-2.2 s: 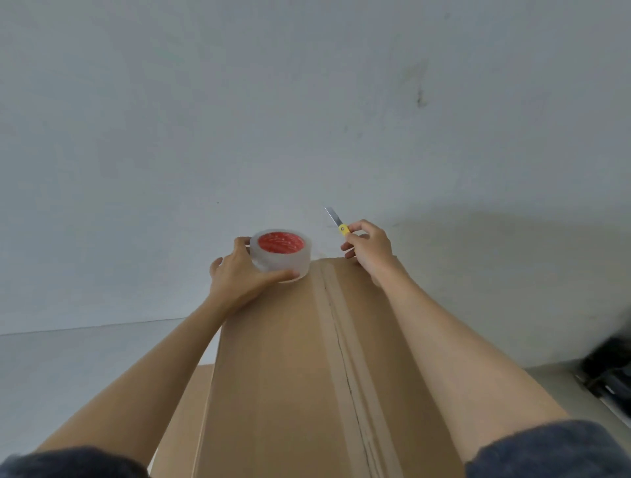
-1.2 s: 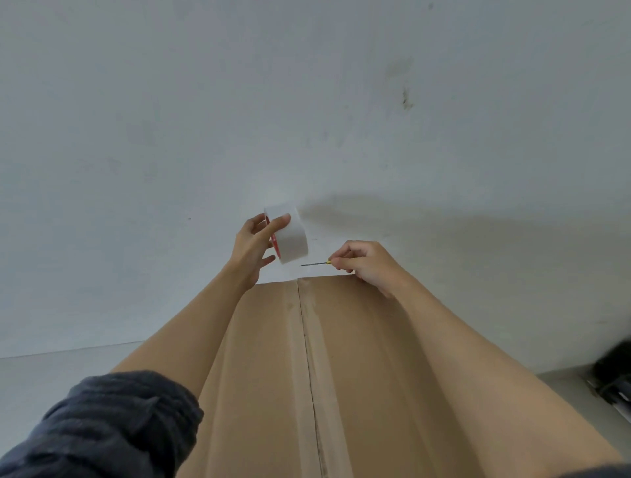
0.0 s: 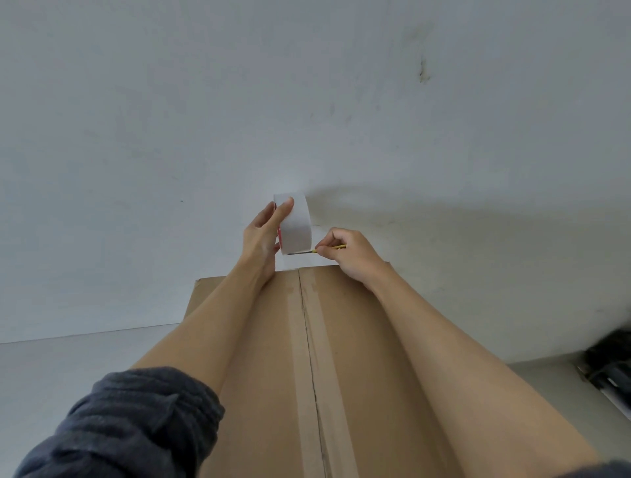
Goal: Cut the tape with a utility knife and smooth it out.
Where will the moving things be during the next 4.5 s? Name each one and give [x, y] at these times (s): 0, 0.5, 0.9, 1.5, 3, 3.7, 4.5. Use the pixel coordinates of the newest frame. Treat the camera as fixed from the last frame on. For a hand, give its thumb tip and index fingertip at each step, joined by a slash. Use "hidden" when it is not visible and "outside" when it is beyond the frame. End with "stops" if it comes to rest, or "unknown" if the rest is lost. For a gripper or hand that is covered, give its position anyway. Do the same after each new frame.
clear tape roll with red core: [293, 224] [294, 224] [293, 223] [289, 223] [557, 331] outside outside
yellow utility knife: [319, 250] [319, 251] [325, 255] [317, 250] [582, 371] outside outside
left hand: [295, 201]/[297, 203] [298, 203]/[299, 204] [295, 203]/[289, 196] [289, 202]/[283, 198] [601, 297]/[489, 225] outside outside/[615, 446]
right hand: [316, 248]/[319, 251] [318, 247]/[320, 251] [324, 248]/[325, 253] [316, 247]/[317, 249] [550, 339]/[555, 343] outside outside

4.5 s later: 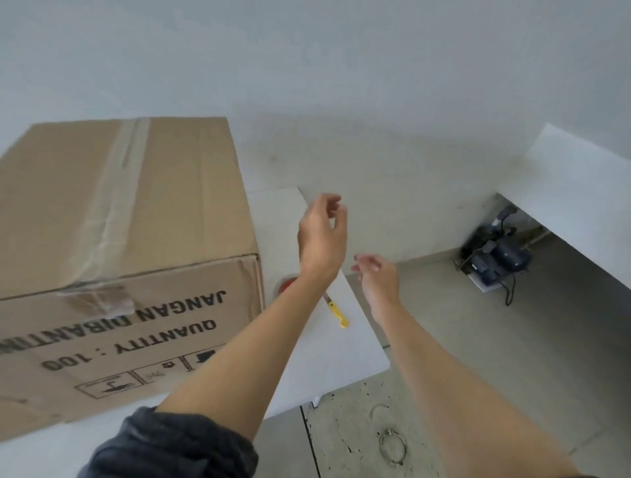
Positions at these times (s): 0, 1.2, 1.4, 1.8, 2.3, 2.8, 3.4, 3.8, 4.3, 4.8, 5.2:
left hand: [337, 201]/[337, 196] [69, 269]/[95, 186] [76, 236]/[95, 182] [94, 172]/[88, 147] [105, 179]/[91, 147] [105, 181]/[91, 147] [100, 121]/[104, 120] [108, 119]/[106, 117] [107, 121]/[104, 119] [109, 120]/[106, 129] [108, 120]/[105, 129]
right hand: [359, 259]/[352, 264] [93, 225]/[137, 181] [95, 206]/[135, 172] [119, 179]/[135, 151] [120, 176]/[138, 156] [121, 159]/[128, 144] [131, 135]/[138, 123] [130, 120]/[139, 113] [128, 118]/[137, 121] [124, 122]/[138, 132] [128, 114]/[152, 133]

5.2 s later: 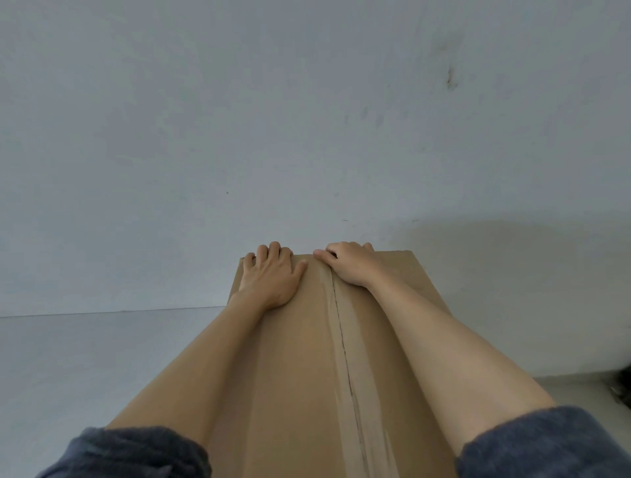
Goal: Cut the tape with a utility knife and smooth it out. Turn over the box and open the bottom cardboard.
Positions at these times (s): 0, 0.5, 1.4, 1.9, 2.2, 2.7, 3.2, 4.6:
brown cardboard box: [330, 384] [330, 384] [330, 384] [346, 407] [326, 374] [407, 223] [310, 336] [270, 409]
left hand: [301, 257]/[290, 257] [303, 259]/[290, 259] [274, 330]/[264, 311] [241, 455]/[211, 387] [189, 466]/[152, 378] [198, 476]/[113, 284] [145, 465]/[159, 418] [309, 420]/[319, 374]
right hand: [317, 247]/[336, 267] [328, 252]/[326, 258] [430, 344]/[476, 339] outside outside/[495, 438] unknown

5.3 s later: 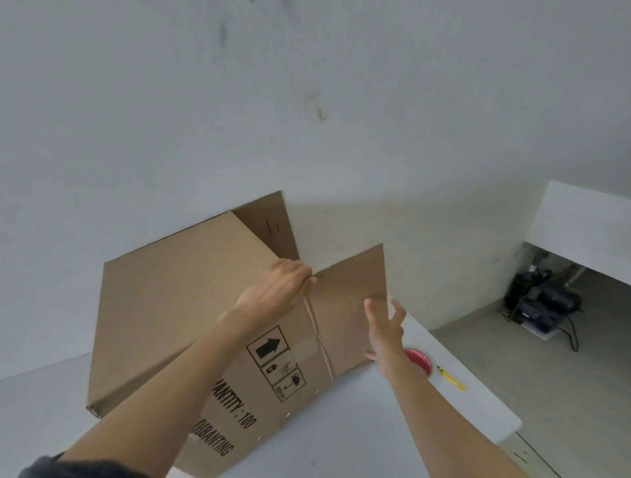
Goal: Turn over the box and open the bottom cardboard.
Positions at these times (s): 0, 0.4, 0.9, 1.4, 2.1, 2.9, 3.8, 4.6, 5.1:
brown cardboard box: [237, 340] [220, 343] [259, 364] [260, 361] [260, 361] [260, 361] [299, 320] [314, 303] [324, 306]
left hand: [316, 274]/[306, 283] [192, 265]/[193, 284] [174, 345]/[171, 371] [106, 298]/[195, 314] [240, 410]/[252, 341] [162, 303]/[140, 267] [253, 342]/[230, 337] [273, 317]/[254, 305] [302, 297]/[295, 293]
right hand: [367, 298]/[390, 298] [339, 286]/[363, 296] [332, 305]/[367, 285] [417, 260]/[405, 257] [351, 395]/[345, 335] [302, 361]/[333, 301] [379, 315]/[362, 296] [380, 298]/[373, 271] [365, 295]/[359, 270]

